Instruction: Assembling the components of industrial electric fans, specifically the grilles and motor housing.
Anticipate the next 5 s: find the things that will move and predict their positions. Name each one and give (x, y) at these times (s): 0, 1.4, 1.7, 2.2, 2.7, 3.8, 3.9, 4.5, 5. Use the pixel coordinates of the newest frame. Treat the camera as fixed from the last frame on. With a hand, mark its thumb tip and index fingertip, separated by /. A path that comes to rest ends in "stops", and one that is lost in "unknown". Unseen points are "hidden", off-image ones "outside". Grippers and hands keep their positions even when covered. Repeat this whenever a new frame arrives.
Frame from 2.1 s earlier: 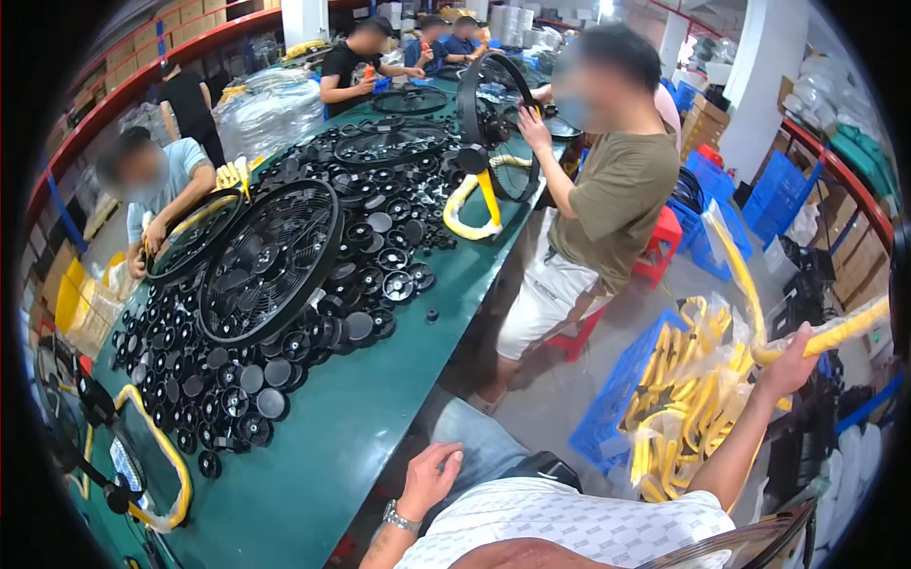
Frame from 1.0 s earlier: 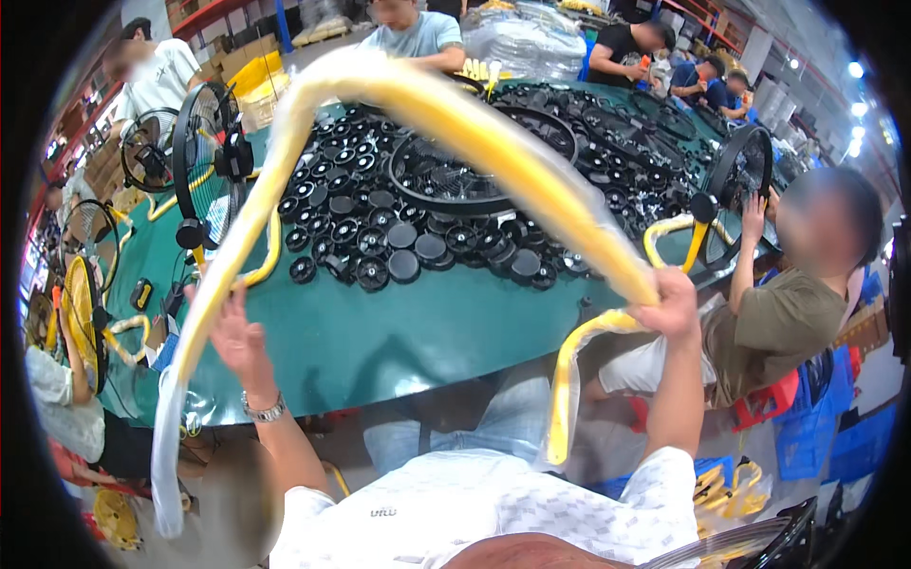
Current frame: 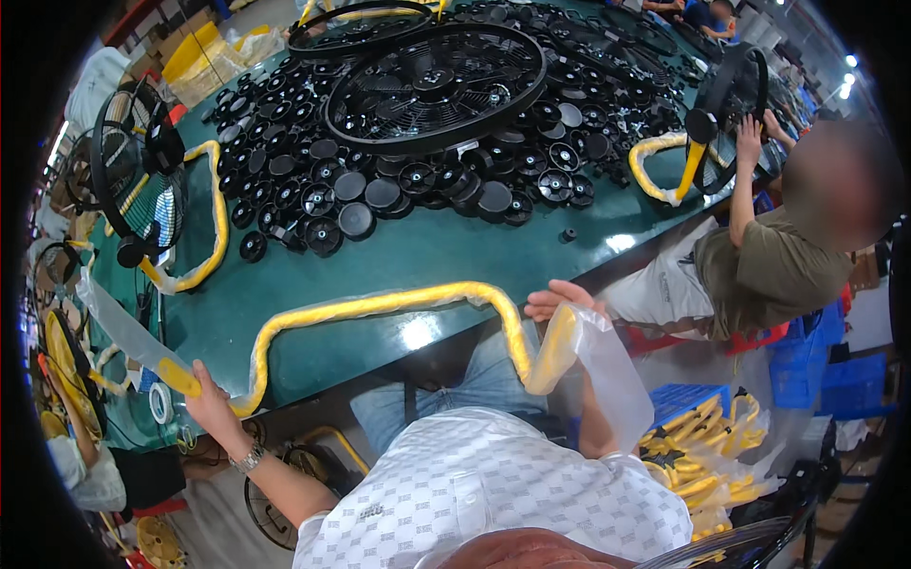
yellow tubular fan stand: (384, 302) (376, 252) (382, 245) (384, 243) (373, 251) (373, 247) stops
black fan grille with motor: (436, 85) (436, 85) (436, 85) (436, 85) (436, 85) (436, 85) (436, 85) (436, 85) (479, 17)
left hand: (197, 361)/(209, 377) (260, 342)/(261, 345) (260, 344)/(260, 345) (259, 340)/(259, 341) (189, 315)/(153, 300) (204, 314)/(196, 299) (238, 333)/(229, 322) (270, 343)/(264, 336) (271, 341)/(266, 332)
right hand: (601, 301)/(560, 285) (571, 176)/(577, 156) (549, 267)/(562, 247) (567, 218)/(576, 202) (574, 235)/(594, 210) (552, 216)/(553, 203) (593, 195)/(570, 175) (530, 102)/(522, 104) (633, 62)/(609, 65)

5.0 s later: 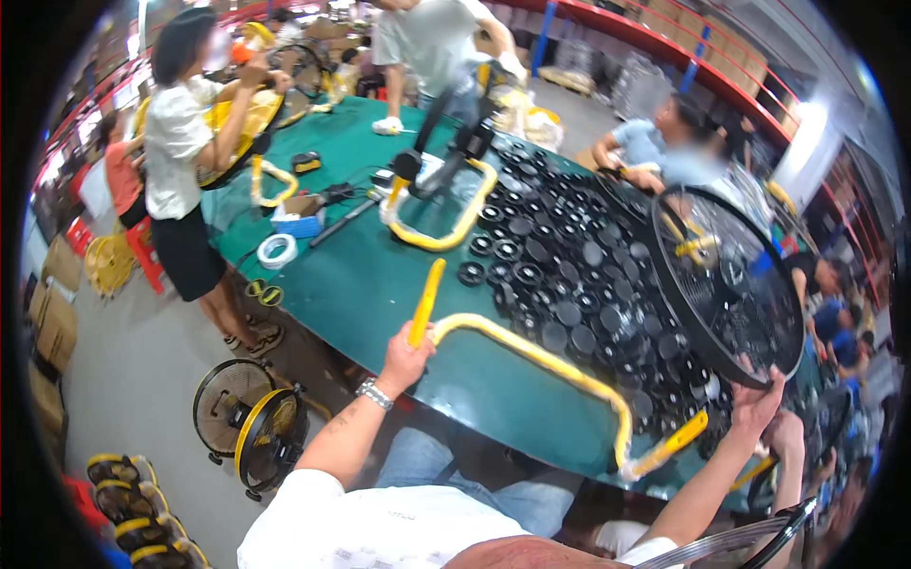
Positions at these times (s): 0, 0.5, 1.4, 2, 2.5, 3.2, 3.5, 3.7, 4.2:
black fan grille with motor: (726, 284) (697, 324) (547, 374) (541, 388) stops
left hand: (430, 337)/(431, 327) (423, 337)/(406, 312) (439, 388)/(447, 356) (431, 402)/(433, 391) (410, 349)/(405, 356) (383, 344)/(399, 343) (379, 344)/(395, 345) (385, 348)/(396, 345) (384, 352)/(396, 346)
right hand: (777, 370)/(762, 364) (752, 477)/(750, 427) (630, 468)/(609, 447) (624, 477)/(604, 457) (588, 486)/(589, 464) (650, 492)/(654, 488) (692, 438)/(699, 440) stops

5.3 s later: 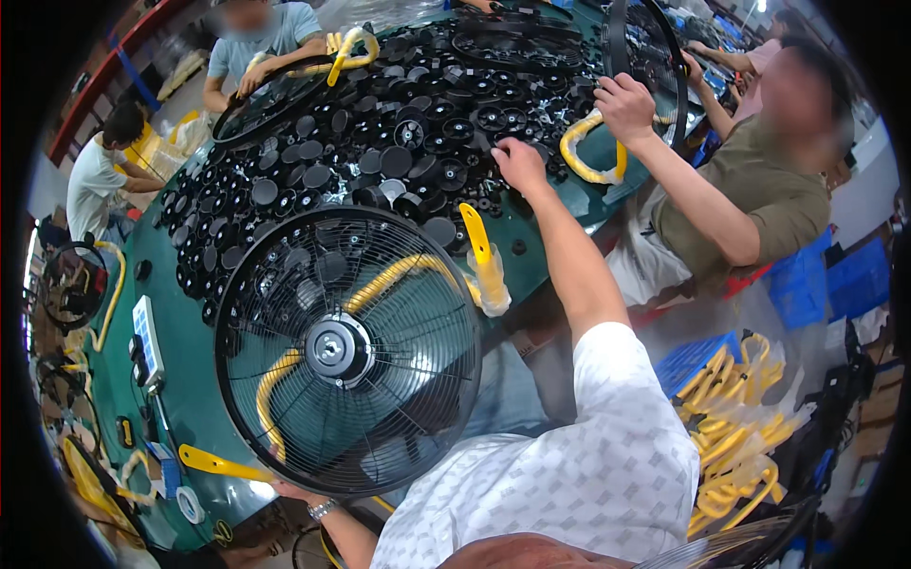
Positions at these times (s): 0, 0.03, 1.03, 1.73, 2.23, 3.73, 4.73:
right hand: (492, 154)/(500, 146) (495, 159)/(502, 153) (512, 167)/(514, 167) (497, 169)/(499, 167) (509, 187)/(506, 183) (493, 182)/(498, 175) (543, 120)/(536, 110)

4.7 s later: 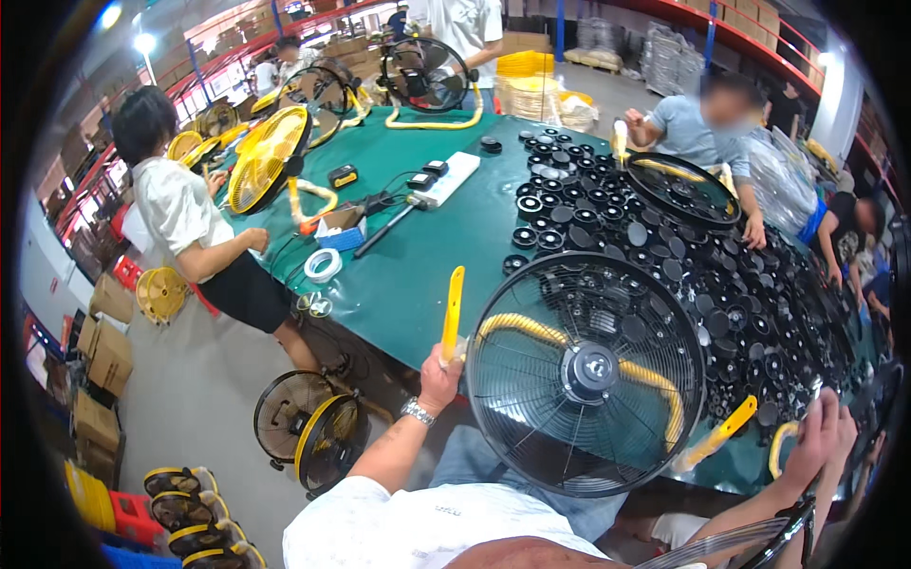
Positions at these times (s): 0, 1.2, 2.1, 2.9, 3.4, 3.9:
small silver bolt: hidden hidden (557, 407) (471, 331) (475, 320) (473, 314)
small black spacer nut: hidden hidden hidden (408, 327) (469, 318) (466, 314)
left hand: (457, 361)/(453, 348) (586, 444)/(591, 432) (548, 403)/(562, 405) (396, 326)/(398, 315) (460, 316)/(466, 314) (466, 309)/(470, 311)
right hand: (809, 397)/(811, 388) (638, 430)/(642, 409) (560, 420)/(556, 396) (472, 335)/(475, 334) (478, 325)/(482, 317) (489, 325)/(492, 304)

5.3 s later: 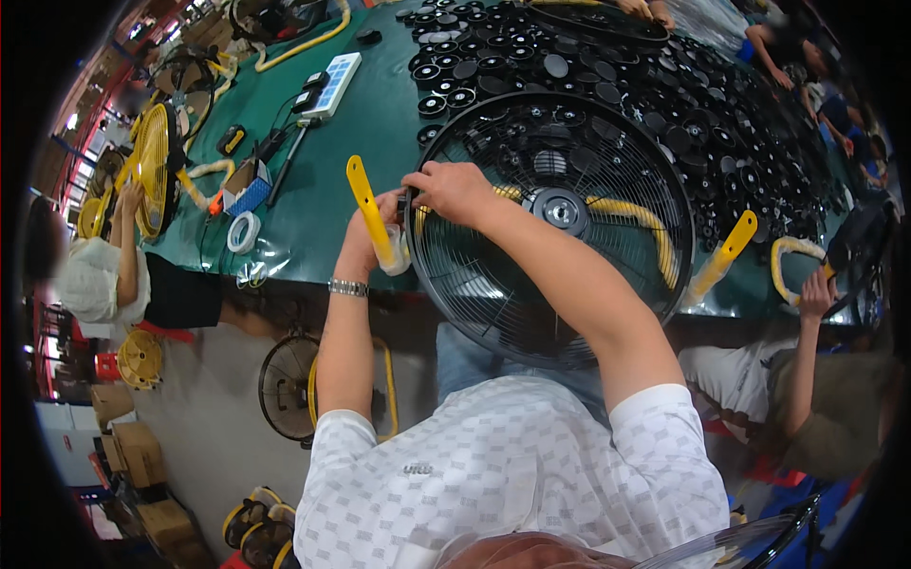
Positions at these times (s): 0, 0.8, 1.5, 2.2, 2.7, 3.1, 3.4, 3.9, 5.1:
small black spacer nut: (400, 202) (412, 196) (428, 187) stops
small silver bolt: hidden (556, 289) (671, 222) hidden hidden hidden hidden hidden hidden
small black spacer nut: hidden (580, 309) (732, 303) (687, 237) hidden hidden hidden hidden hidden
left hand: (391, 193)/(404, 194) (551, 302)/(548, 283) (670, 229)/(662, 224) (674, 236)/(671, 230) (678, 237)/(682, 218) (678, 234)/(687, 225) (679, 233)/(687, 226) (678, 237)/(689, 226) (676, 241)/(688, 233)
right hand: (420, 205)/(412, 184) (585, 334)/(589, 319) (741, 310)/(741, 294) (695, 246)/(690, 235) (688, 236)/(681, 232) (691, 244)/(698, 233) (697, 237)/(692, 231) (687, 245)/(687, 234) (700, 244)/(695, 236)

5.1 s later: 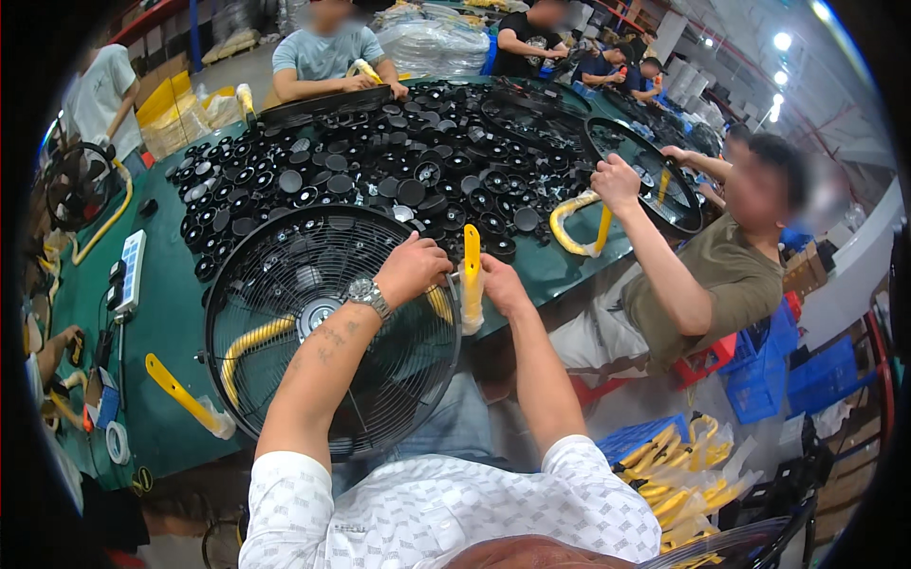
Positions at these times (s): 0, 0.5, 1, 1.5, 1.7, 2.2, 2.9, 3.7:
black fan grille with motor: (332, 330) (332, 330) (332, 330) (323, 332) (313, 316) (316, 271) (318, 307) (317, 320)
left hand: (439, 283)/(446, 270) (440, 279)/(446, 261) (410, 274)/(419, 242) (240, 266)/(234, 235) (191, 282)/(174, 269) (159, 304)/(148, 302) (168, 338)/(153, 339) (164, 339)/(153, 332)
right hand: (463, 271)/(458, 267) (458, 270)/(453, 271) (510, 306)/(497, 304) (430, 383)/(418, 350) (423, 370)/(410, 333) (483, 339)/(447, 286) (482, 347)/(446, 305) (475, 356)/(435, 318)

